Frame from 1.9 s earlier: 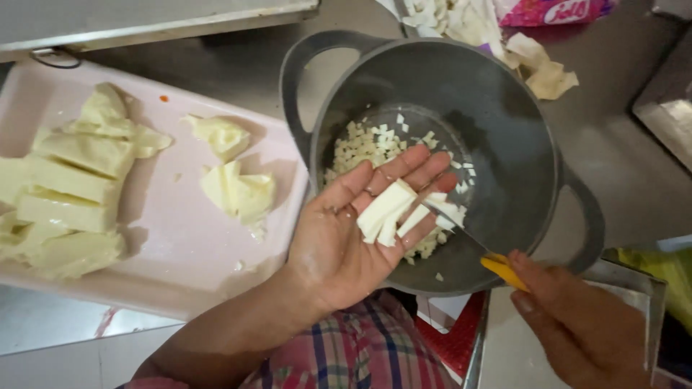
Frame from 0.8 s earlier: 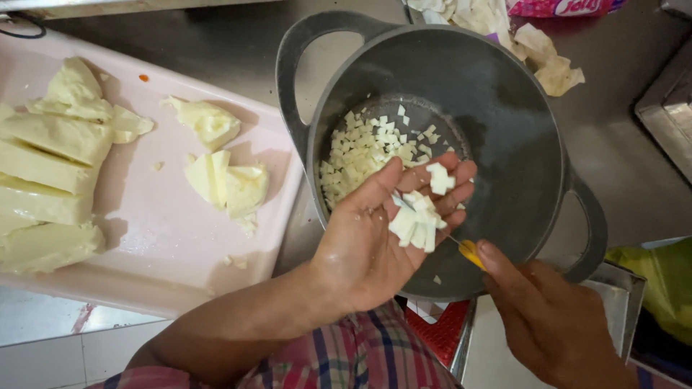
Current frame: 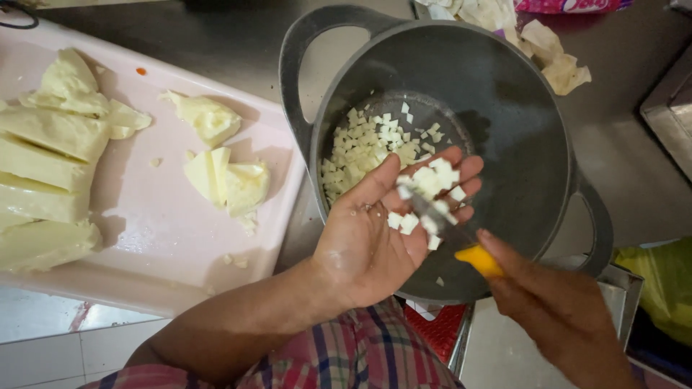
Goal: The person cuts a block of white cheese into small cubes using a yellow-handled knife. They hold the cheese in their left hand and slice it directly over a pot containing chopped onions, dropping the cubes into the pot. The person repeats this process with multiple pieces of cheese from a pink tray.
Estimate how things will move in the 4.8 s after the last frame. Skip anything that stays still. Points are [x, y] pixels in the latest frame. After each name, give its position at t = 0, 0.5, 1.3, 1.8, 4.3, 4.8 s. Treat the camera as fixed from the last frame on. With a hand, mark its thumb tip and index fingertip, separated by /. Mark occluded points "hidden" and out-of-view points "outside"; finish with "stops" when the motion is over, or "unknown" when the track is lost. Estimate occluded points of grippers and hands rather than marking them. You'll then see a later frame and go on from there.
yellow-handled knife: [465, 249] [520, 246] [513, 244] [516, 260] hidden [528, 236]
bunch of white cheese strips: [426, 197] [429, 176] hidden hidden hidden hidden
rounded chunk of white cheese: [247, 186] [247, 186] [247, 186] [247, 186] [242, 202] [228, 215]
left hand: [395, 157]/[458, 153] [381, 145]/[451, 134] [469, 224]/[458, 224] [471, 187]/[428, 164] [249, 238]/[250, 174] [250, 234]/[221, 197]
right hand: [497, 292]/[489, 237] [542, 304]/[547, 240] [543, 291]/[538, 242] [553, 312]/[545, 256] unknown

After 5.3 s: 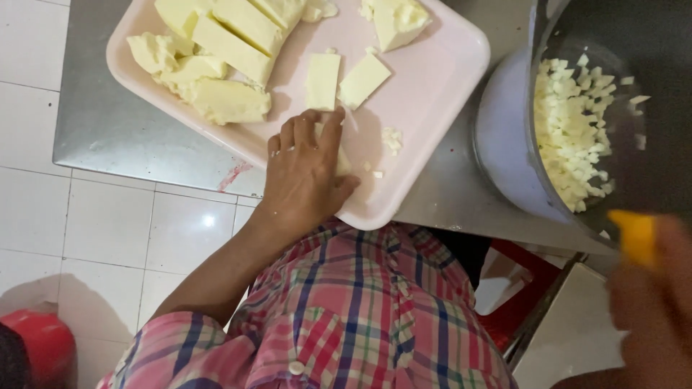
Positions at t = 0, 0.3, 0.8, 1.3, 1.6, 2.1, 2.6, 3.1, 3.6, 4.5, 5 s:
yellow-handled knife: [634, 229] [423, 177] [373, 115] [359, 154] [356, 151] [359, 149] [356, 150] [355, 147] [356, 144] [392, 151] [361, 153]
rounded chunk of white cheese: [334, 153] [327, 146] [325, 126] [321, 122] [324, 122] [327, 121] [329, 123] [331, 123] [331, 120] [325, 122] [325, 121]
left hand: [354, 182]/[339, 113] [334, 164]/[316, 116] [332, 144]/[319, 92] [334, 143]/[303, 94] [339, 142]/[306, 95] [342, 139]/[311, 92] [343, 148]/[314, 97] [339, 144]/[313, 96] [346, 138]/[314, 97] [342, 141]/[307, 95] [342, 139]/[306, 97]
right hand: [615, 310]/[629, 225] [450, 221]/[442, 177] [393, 146]/[384, 107] [383, 202]/[371, 158] [384, 195]/[368, 157] [388, 191]/[369, 155] [383, 194]/[370, 159] [382, 192]/[367, 154] [381, 189]/[368, 147] [414, 195]/[408, 150] [396, 192]/[374, 157]

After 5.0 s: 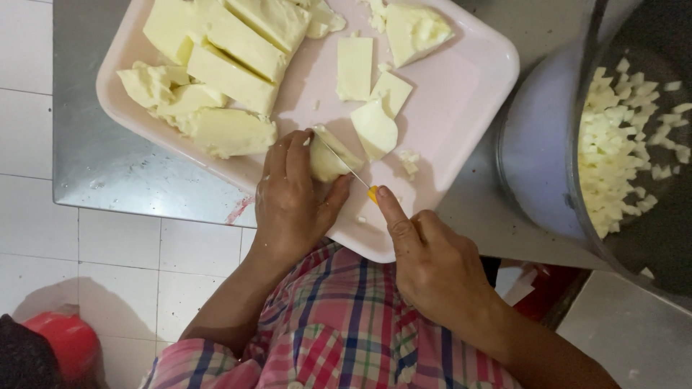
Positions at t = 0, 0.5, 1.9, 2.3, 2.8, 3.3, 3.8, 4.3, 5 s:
yellow-handled knife: [370, 189] [367, 178] [366, 184] [367, 183] [391, 184] [368, 189] [363, 183] [382, 191] [365, 192]
left hand: [348, 173]/[308, 132] [350, 168]/[310, 133] [342, 168]/[312, 132] [344, 167]/[312, 132] [345, 168]/[309, 132] [339, 171]/[307, 134] [338, 170]/[311, 136] stops
right hand: [408, 228]/[384, 196] [401, 216]/[379, 180] [391, 226]/[380, 188] [406, 236]/[379, 186] [424, 231]/[404, 182] [390, 236]/[385, 192] [388, 230]/[377, 185] [409, 235]/[397, 192] [388, 234]/[377, 194]

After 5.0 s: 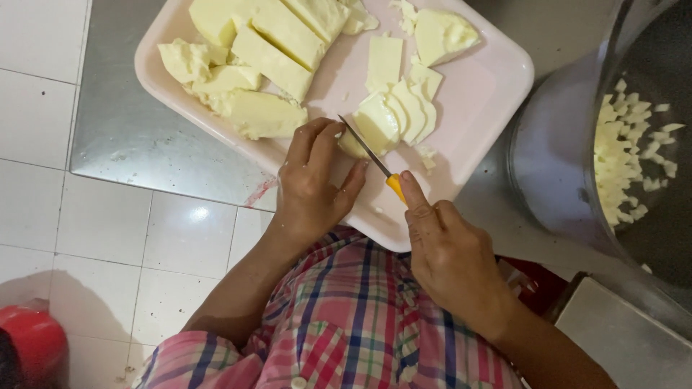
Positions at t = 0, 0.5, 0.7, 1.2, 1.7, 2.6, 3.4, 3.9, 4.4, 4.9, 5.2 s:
yellow-handled knife: [390, 178] [387, 173] [386, 174] [414, 194] [422, 196] [430, 155] [433, 104] [406, 197] [408, 192] stops
rounded chunk of white cheese: [351, 143] [351, 142] [354, 142] [367, 154] [364, 157] [376, 151] [373, 163] [360, 135] [369, 140] [378, 145] [380, 146]
left hand: [363, 155]/[341, 126] [360, 154]/[338, 127] [360, 153]/[340, 128] [366, 164]/[351, 147] [366, 164]/[347, 163] [324, 125]/[373, 103] [392, 165]/[378, 141] [343, 99]/[366, 106] [352, 101]/[372, 120] [360, 101]/[382, 128] [356, 103]/[388, 124]
right hand: [408, 221]/[404, 180] [418, 211]/[400, 174] [419, 214]/[398, 175] [436, 233]/[428, 185] [444, 232]/[435, 186] [430, 211]/[433, 182] [434, 169]/[420, 150] [422, 237]/[424, 206] [423, 232]/[425, 205] [427, 225]/[428, 201] [432, 223]/[420, 193]

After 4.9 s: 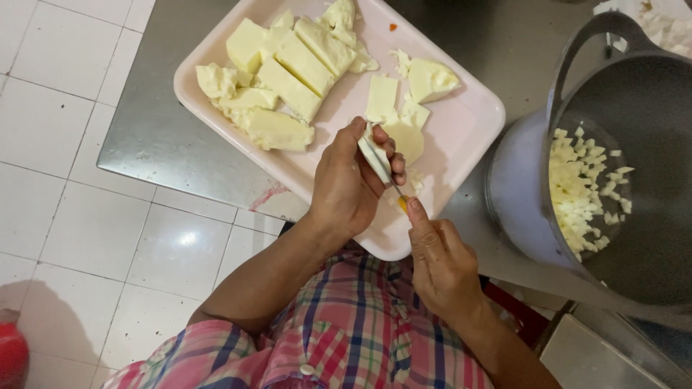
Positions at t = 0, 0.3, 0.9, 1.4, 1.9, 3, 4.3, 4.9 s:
yellow-handled knife: [401, 198] [401, 198] [398, 198] [400, 178] [412, 173] [385, 127] [415, 200] [412, 194]
rounded chunk of white cheese: [374, 157] [376, 158] [358, 147] [357, 156] [336, 155] [316, 167] stops
slice of white cheese: hidden hidden hidden [390, 140] [380, 166] [382, 184] [372, 161] [378, 158]
left hand: [362, 119]/[379, 142] [359, 121]/[383, 140] [384, 136]/[367, 117] [360, 151]/[368, 122] [342, 133]/[348, 102] [370, 136]/[400, 113] [329, 130]/[388, 122] [354, 132]/[396, 119]
right hand: [413, 232]/[414, 207] [418, 230]/[408, 200] [407, 222]/[387, 190] [416, 217]/[417, 182] [422, 213]/[426, 177] [393, 177]/[397, 148] [424, 240]/[435, 209] [420, 230]/[428, 202]

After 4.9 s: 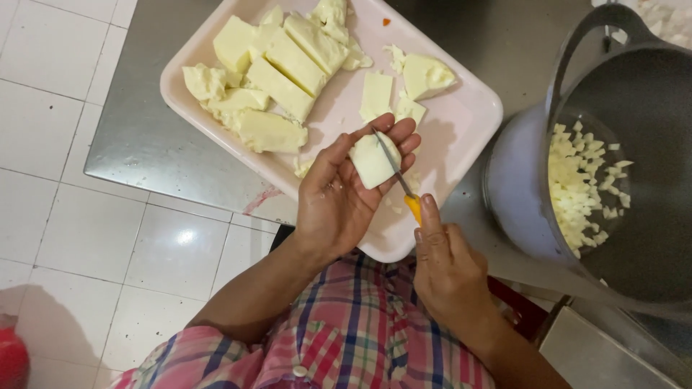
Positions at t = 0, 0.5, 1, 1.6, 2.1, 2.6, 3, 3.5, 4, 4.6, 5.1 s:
yellow-handled knife: [410, 196] [408, 193] [401, 195] [393, 193] [392, 192] [395, 198] [406, 200] [507, 244] [596, 267] [637, 252] [634, 249]
slice of white cheese: [374, 160] [378, 158] [376, 160] [375, 157] [377, 155] [376, 154] [371, 159] [411, 206] [534, 231] [588, 225] [594, 219]
left hand: [349, 135]/[392, 121] [356, 137]/[394, 118] [356, 137]/[395, 118] [352, 137]/[393, 121] [350, 130]/[394, 120] [393, 159]/[399, 122] [397, 158]/[401, 131] [422, 152]/[485, 176] [582, 181]/[641, 209] [636, 164]/[690, 193] [639, 156]/[691, 183]
right hand: [418, 231]/[426, 204] [416, 226]/[424, 199] [410, 226]/[415, 208] [404, 233]/[410, 197] [403, 232]/[408, 195] [411, 245]/[416, 197] [417, 249]/[426, 203] [528, 290]/[542, 246] [636, 313]/[643, 270] [675, 298]/[687, 249] [677, 292]/[678, 244]

